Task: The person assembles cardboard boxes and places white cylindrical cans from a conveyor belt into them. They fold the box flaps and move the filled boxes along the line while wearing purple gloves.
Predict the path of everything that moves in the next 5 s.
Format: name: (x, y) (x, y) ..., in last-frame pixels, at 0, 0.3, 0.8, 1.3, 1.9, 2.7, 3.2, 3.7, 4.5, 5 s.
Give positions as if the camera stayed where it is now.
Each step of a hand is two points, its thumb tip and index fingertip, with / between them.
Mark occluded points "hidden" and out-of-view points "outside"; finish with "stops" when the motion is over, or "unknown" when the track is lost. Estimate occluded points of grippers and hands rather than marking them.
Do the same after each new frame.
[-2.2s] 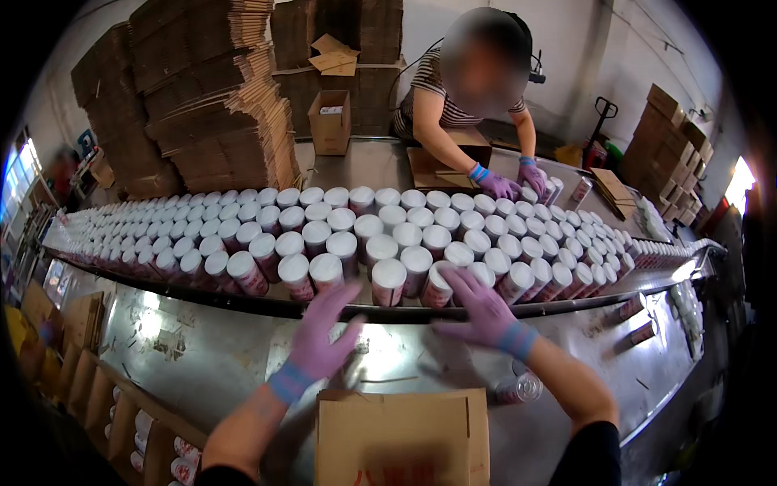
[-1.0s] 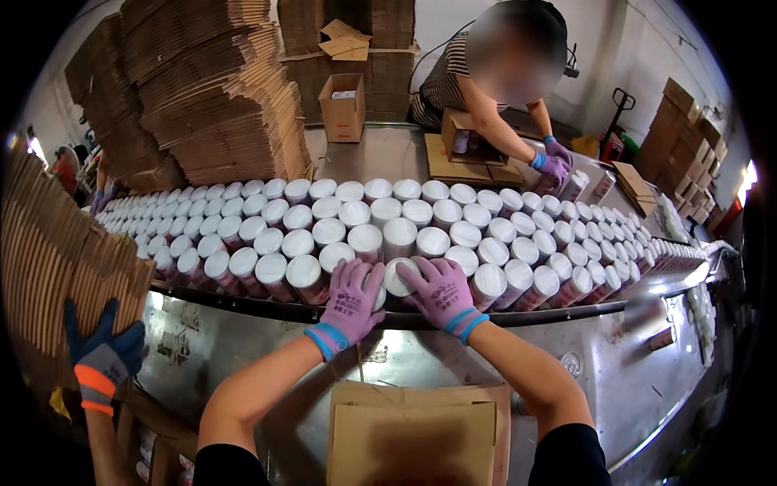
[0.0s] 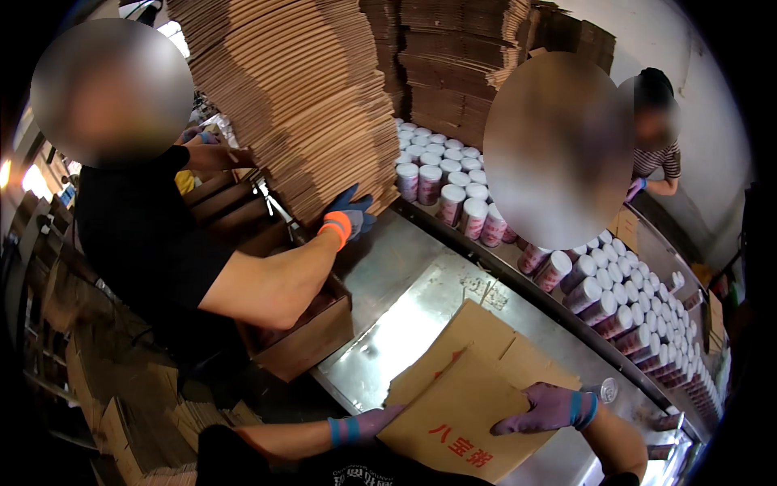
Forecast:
cardboard box with red print: (459, 419) (360, 375) (345, 374) stops
cardboard box with red print: (486, 334) (486, 334) (486, 334) (556, 430) (560, 466) (618, 466) (595, 462) (575, 440) stops
bunch of white-lidded cans: (409, 362) (360, 375) (337, 359) stops
bunch of white-lidded cans: hidden hidden hidden hidden hidden hidden hidden (644, 344) (606, 404) hidden
left hand: (397, 416)/(403, 420) (318, 387)/(336, 379) (393, 412)/(400, 387) (506, 407)/(491, 383) outside/(516, 478) outside/(607, 460) (575, 456)/(582, 399) (623, 360)/(640, 332) (601, 411)/(580, 405) (608, 359)/(627, 330)
right hand: (501, 434)/(490, 415) (401, 411)/(377, 401) (478, 310)/(490, 293) (618, 384)/(629, 373) (596, 438)/(609, 422) (656, 454)/(672, 422) (621, 483)/(626, 467) (629, 379)/(649, 340) (610, 406)/(595, 396) (625, 357)/(638, 331)

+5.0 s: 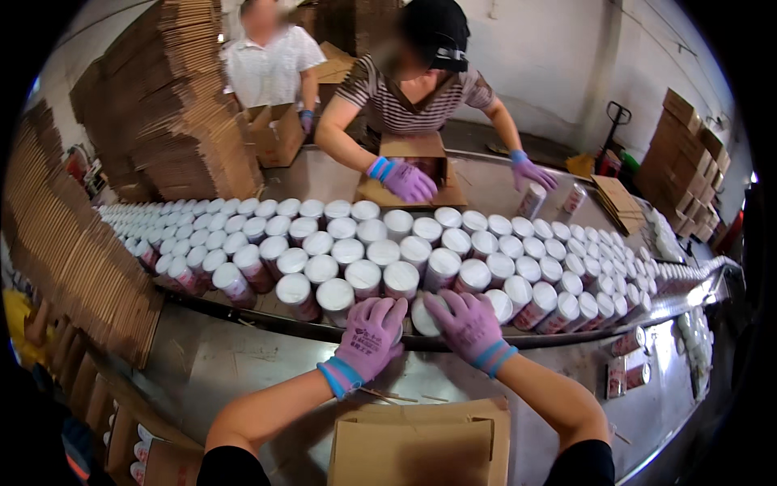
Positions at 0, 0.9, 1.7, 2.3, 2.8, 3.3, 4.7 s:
cardboard box with red print: (413, 454) outside outside outside stops
cardboard box with red print: hidden outside outside (503, 448) outside outside (435, 478)
bunch of white-lidded cans: (419, 316) outside outside outside stops
left hand: (403, 347)/(403, 303) outside outside outside outside outside (414, 327)/(416, 277)
right hand: (439, 330)/(428, 293) outside outside (571, 404)/(583, 383) (499, 462)/(519, 428) outside/(619, 450) (436, 338)/(439, 272)

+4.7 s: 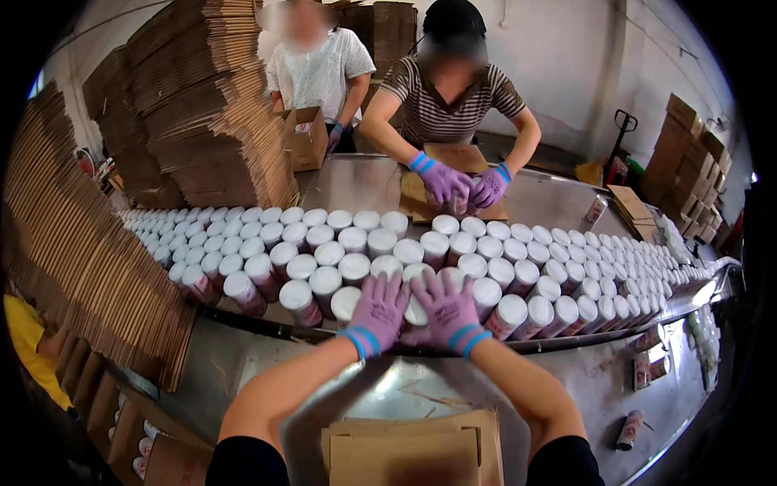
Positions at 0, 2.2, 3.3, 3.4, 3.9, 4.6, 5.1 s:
cardboard box with red print: (403, 459) outside outside stops
cardboard box with red print: hidden hidden (488, 457) (493, 449) (567, 444) (590, 449) (562, 471)
bunch of white-lidded cans: (413, 306) hidden outside stops
left hand: (400, 326)/(404, 284) outside outside outside outside (628, 469)/(609, 448) outside
right hand: (418, 337)/(424, 281) outside/(509, 481) outside outside/(549, 474) (677, 423)/(656, 432) (685, 419)/(677, 417) (660, 465)/(648, 469)

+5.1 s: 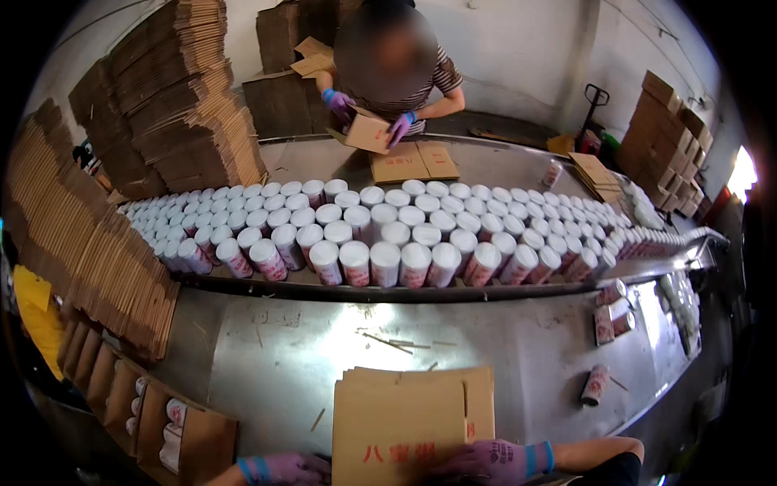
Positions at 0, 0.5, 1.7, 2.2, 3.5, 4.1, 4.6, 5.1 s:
cardboard box with red print: (401, 437) (413, 416) (413, 416) (430, 448) outside stops
cardboard box with red print: hidden hidden hidden hidden (452, 426) (457, 443) (476, 390) (472, 426)
bunch of white-lidded cans: (401, 264) (415, 275) hidden hidden hidden hidden hidden hidden
bunch of white-lidded cans: hidden hidden (419, 350) hidden (227, 485) stops
left hand: (321, 473)/(335, 454) (398, 283)/(407, 250) (414, 366)/(394, 364) outside/(378, 477) outside outside outside/(463, 441) (428, 447)/(394, 380)
right hand: (461, 484)/(432, 474) (422, 301)/(418, 255) (432, 370)/(428, 338) (469, 475)/(458, 454) (524, 460)/(525, 432) (540, 469)/(533, 444) (547, 387)/(556, 319) (564, 450)/(559, 428)

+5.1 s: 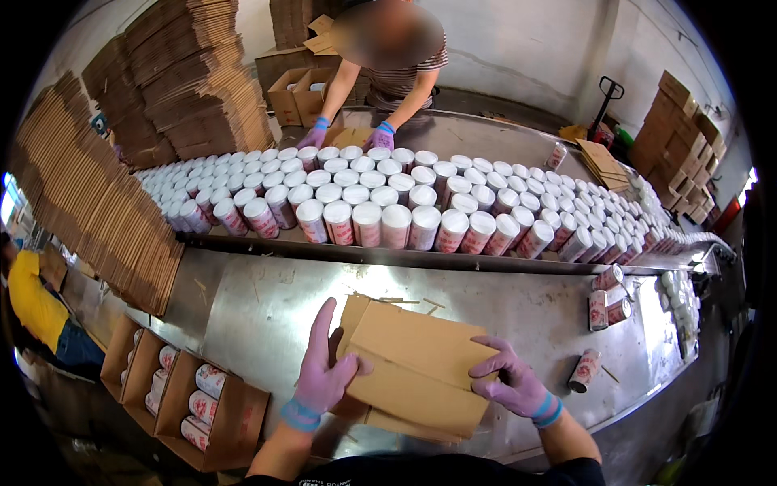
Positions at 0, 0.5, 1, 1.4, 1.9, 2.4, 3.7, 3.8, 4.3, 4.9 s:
cardboard box with red print: (415, 371) (439, 374) (439, 374) (439, 374) (439, 374) (482, 391) (228, 439) (189, 421) (147, 402) (147, 402)
cardboard box with red print: hidden hidden hidden hidden hidden hidden (508, 399) (508, 399) (508, 399) (451, 439)
bunch of white-lidded cans: hidden (421, 221) (430, 253) (467, 273) hidden hidden hidden hidden hidden hidden
bunch of white-lidded cans: hidden hidden hidden (467, 230) (463, 262) hidden (199, 459) (159, 431) (126, 417) hidden
left hand: (353, 362)/(332, 304) (363, 287)/(359, 256) (410, 273)/(417, 230) (456, 288)/(449, 273) (450, 287)/(448, 244) (469, 314)/(463, 322) outside outside outside/(470, 454) outside/(398, 474)
right hand: (478, 391)/(473, 368) (460, 291)/(450, 249) (433, 273)/(428, 233) (467, 286)/(459, 266) (473, 289)/(466, 237) (522, 361)/(513, 373) (254, 446)/(272, 445) (207, 427)/(232, 435) (466, 369)/(475, 347) (504, 417)/(508, 388)

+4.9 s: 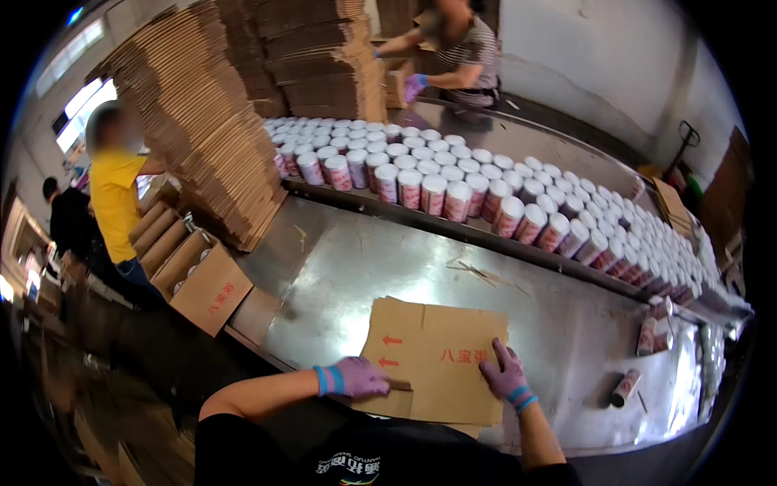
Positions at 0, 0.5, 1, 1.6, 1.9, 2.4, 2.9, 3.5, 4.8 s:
cardboard box with red print: (435, 362) (448, 340) (436, 352) (456, 343) stops
bunch of white-lidded cans: hidden hidden hidden (480, 200) (489, 225) (470, 293) hidden hidden hidden
bunch of white-lidded cans: hidden hidden hidden hidden hidden hidden (496, 218) (490, 290) (251, 323)
left hand: (384, 399)/(384, 388) (394, 390)/(416, 348) (391, 343)/(381, 287) (458, 215)/(463, 182) (470, 231)/(483, 204) (470, 291)/(462, 291) (485, 231)/(498, 202) (489, 293)/(483, 278) (428, 433)/(443, 393)
right hand: (486, 367)/(497, 346) (487, 318)/(524, 275) (492, 379)/(491, 352) (492, 230)/(500, 190) (492, 246)/(494, 206) (479, 292)/(475, 289) (508, 234)/(508, 208) (501, 295)/(497, 278) (494, 429)/(507, 391)

